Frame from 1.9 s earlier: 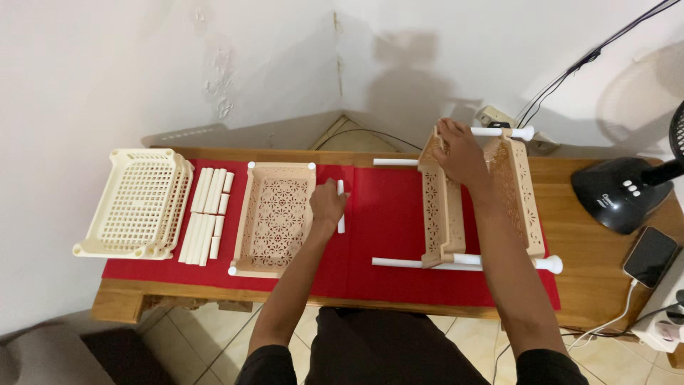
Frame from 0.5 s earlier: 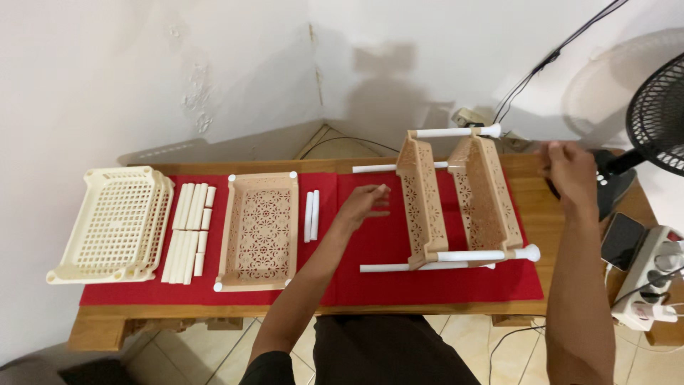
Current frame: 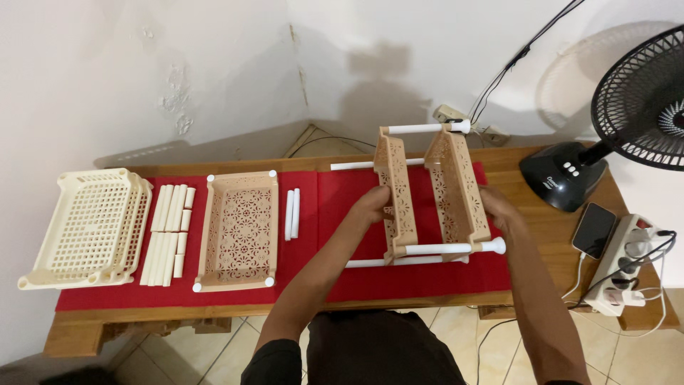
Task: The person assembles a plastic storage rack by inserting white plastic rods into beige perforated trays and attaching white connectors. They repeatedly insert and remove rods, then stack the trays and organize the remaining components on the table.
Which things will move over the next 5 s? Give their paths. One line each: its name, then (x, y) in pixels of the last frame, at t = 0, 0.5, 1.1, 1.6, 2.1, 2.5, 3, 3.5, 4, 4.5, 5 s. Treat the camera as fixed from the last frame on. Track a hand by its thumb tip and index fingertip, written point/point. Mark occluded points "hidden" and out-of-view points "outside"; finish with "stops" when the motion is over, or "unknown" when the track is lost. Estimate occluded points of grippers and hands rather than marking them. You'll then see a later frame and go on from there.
beige perforated tray: (395, 197) (396, 167) (399, 167) (394, 191) (393, 181) (393, 180) (394, 180) (394, 186) stops
beige tray with white legs and feet: (457, 190) (473, 159) (465, 165) (457, 186) (457, 177) (458, 179) (458, 180) (457, 181) stops
white plastic rod: (352, 166) (339, 104) (356, 233) (359, 250) (359, 244) (361, 247) (366, 248) (342, 242) (311, 201) (319, 200) (319, 207)
white plastic rod: (364, 263) (348, 186) (355, 98) (352, 130) stops
left hand: (397, 183)/(407, 189) (392, 179)/(401, 169) (396, 178)/(403, 164) (392, 200)/(401, 190) (384, 252)/(377, 231) (405, 247)/(386, 248) (410, 253)/(374, 260) (354, 234)/(356, 223) (316, 195)/(307, 192) (325, 206)/(327, 194) (310, 215)/(323, 209)
right hand: (466, 184)/(465, 193) (491, 171)/(481, 162) (493, 177)/(485, 160) (482, 191)/(473, 178) (402, 208)/(403, 178) (391, 199)/(402, 169) stops

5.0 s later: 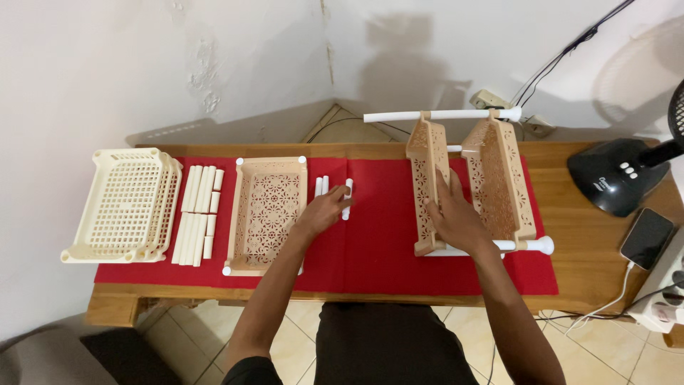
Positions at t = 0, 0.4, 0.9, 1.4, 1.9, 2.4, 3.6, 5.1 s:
beige tray with white legs and feet: (499, 182) (498, 182) (499, 181) (513, 179) (513, 183) (512, 182) (516, 183) (520, 185)
white plastic rod: (347, 199) (337, 195) (332, 191) stops
white plastic rod: (391, 115) (391, 115) (391, 115) (395, 116) (392, 121) (401, 121) (354, 148) (335, 194)
left hand: (337, 207)/(351, 202) (334, 208)/(340, 203) (330, 209)/(334, 205) (399, 136)/(405, 122) (421, 127)/(422, 114) (414, 129)/(416, 126) (364, 150)/(356, 147) (342, 193)/(321, 179)
right hand: (429, 200)/(441, 167) (430, 201)/(442, 170) (428, 196)/(442, 169) (449, 124)/(436, 105) (441, 127)/(428, 110) (441, 130)/(429, 116) (456, 124)/(440, 109) (455, 122)/(440, 113)

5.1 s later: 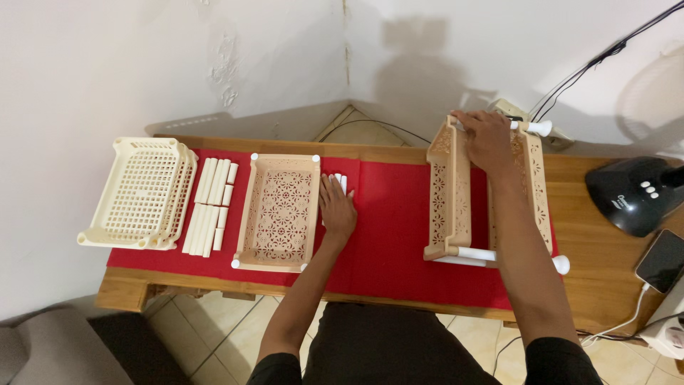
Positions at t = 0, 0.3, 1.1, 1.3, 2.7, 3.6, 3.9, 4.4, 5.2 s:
beige perforated tray: (449, 192) (449, 193) (449, 192) (450, 190) (451, 180) (450, 179) (448, 180) (444, 185) (441, 179)
beige tray with white legs and feet: (530, 192) (530, 193) (531, 191) (533, 190) (521, 185) (522, 185) (524, 188) (517, 193) (516, 184)
left hand: (350, 192)/(330, 177) (347, 190)/(328, 175) (351, 186)/(337, 169) (358, 186)/(340, 167) (465, 257)/(464, 241) (457, 255)/(462, 239) (448, 254)/(444, 239) (447, 255)/(441, 253) (448, 264)/(457, 247)
right hand: (467, 127)/(452, 117) (466, 125)/(452, 116) (467, 124)/(452, 114) (467, 123)/(457, 108) (498, 261)/(496, 249) (494, 259)/(493, 245) (452, 257)/(459, 243) (451, 263)/(461, 255) (448, 270)/(466, 246)

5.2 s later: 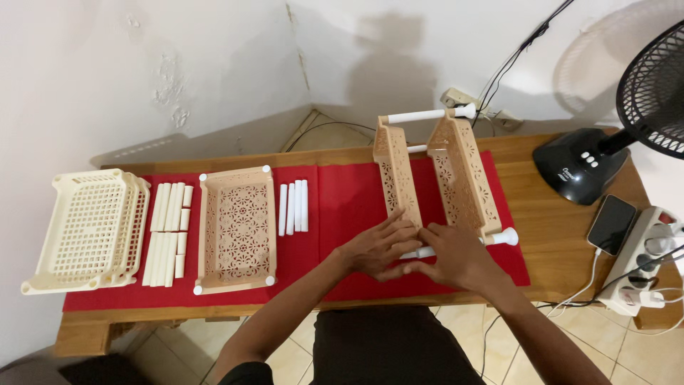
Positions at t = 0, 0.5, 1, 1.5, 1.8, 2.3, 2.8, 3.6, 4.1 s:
beige perforated tray: (397, 180) (400, 197) (404, 206) (404, 214) (404, 214) (400, 212) (393, 208) (392, 187) (394, 189)
beige tray with white legs and feet: (464, 178) (465, 194) (468, 207) (465, 210) (466, 212) (472, 205) (464, 203) (476, 189) (465, 187)
left hand: (409, 263)/(415, 246) (401, 125)/(396, 111) (394, 120)/(392, 130) (393, 128)/(385, 136) (389, 132)/(383, 141) (359, 153)/(364, 159) (398, 184)/(413, 198) (368, 163)/(395, 166) (403, 193)/(395, 175)
right hand: (409, 270)/(425, 243) (425, 127)/(426, 118) (402, 136)/(406, 129) (393, 141)/(400, 139) (388, 146)/(408, 141) (471, 108)/(476, 99) (473, 197)/(464, 205) (498, 187)/(490, 169) (481, 194)/(474, 174)

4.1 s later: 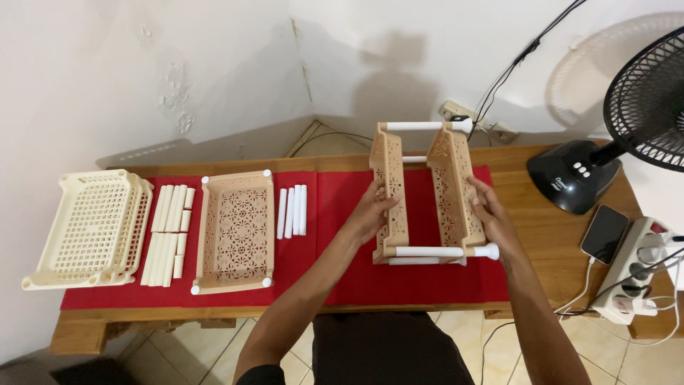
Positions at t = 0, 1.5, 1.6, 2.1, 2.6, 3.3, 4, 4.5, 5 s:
beige perforated tray: (389, 192) (392, 211) (392, 211) (393, 211) (393, 212) (398, 212) (386, 191) stops
beige tray with white legs and feet: (456, 190) (454, 207) (453, 207) (454, 207) (454, 208) (464, 205) (462, 192) stops
left hand: (397, 197)/(391, 179) (396, 149)/(385, 132) (396, 150)/(385, 132) (395, 154)/(386, 133) (395, 156)/(387, 133) (398, 144)/(376, 117) (410, 274)/(426, 233) (407, 271)/(421, 241) (408, 270)/(420, 244)
right hand: (472, 197)/(467, 179) (385, 139)/(391, 134) (386, 139)/(392, 134) (387, 140)/(397, 141) (386, 141)/(402, 145) (393, 135)/(398, 120) (403, 271)/(412, 257) (397, 265)/(410, 255) (398, 265)/(412, 256)

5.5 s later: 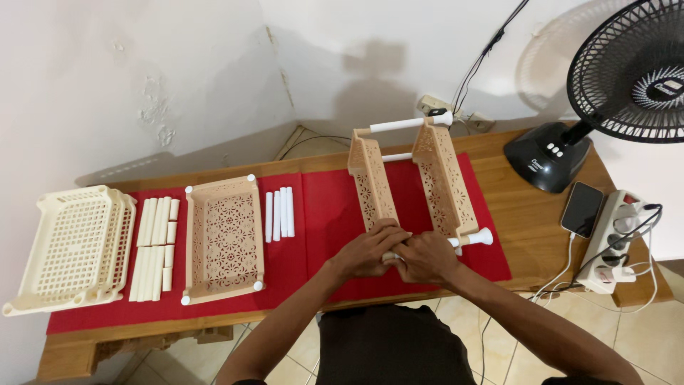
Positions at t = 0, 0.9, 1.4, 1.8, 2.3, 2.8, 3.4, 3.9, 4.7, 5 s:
beige perforated tray: (373, 187) (372, 187) (375, 182) (379, 181) (378, 179) (375, 184) (374, 175) (378, 170) (354, 173) (353, 175)
beige tray with white legs and feet: (444, 180) (445, 179) (448, 174) (449, 171) (450, 170) (444, 172) (440, 163) (437, 164) (450, 165) (445, 165)
left hand: (400, 264)/(410, 238) (402, 256)/(394, 240) (403, 251)/(398, 228) (408, 245)/(403, 225) (406, 247)/(403, 222) (406, 254)/(399, 238) (397, 234)/(392, 211) (387, 223)/(391, 221) (367, 223)/(369, 216) (364, 231)/(358, 213)
right hand: (393, 257)/(405, 248) (395, 258)/(405, 251) (403, 250)/(410, 240) (406, 246)/(413, 238) (406, 245)/(417, 238) (405, 255)/(411, 245) (410, 236)/(412, 238) (394, 235)/(413, 225) (402, 223)/(418, 237) (383, 193)/(386, 178)

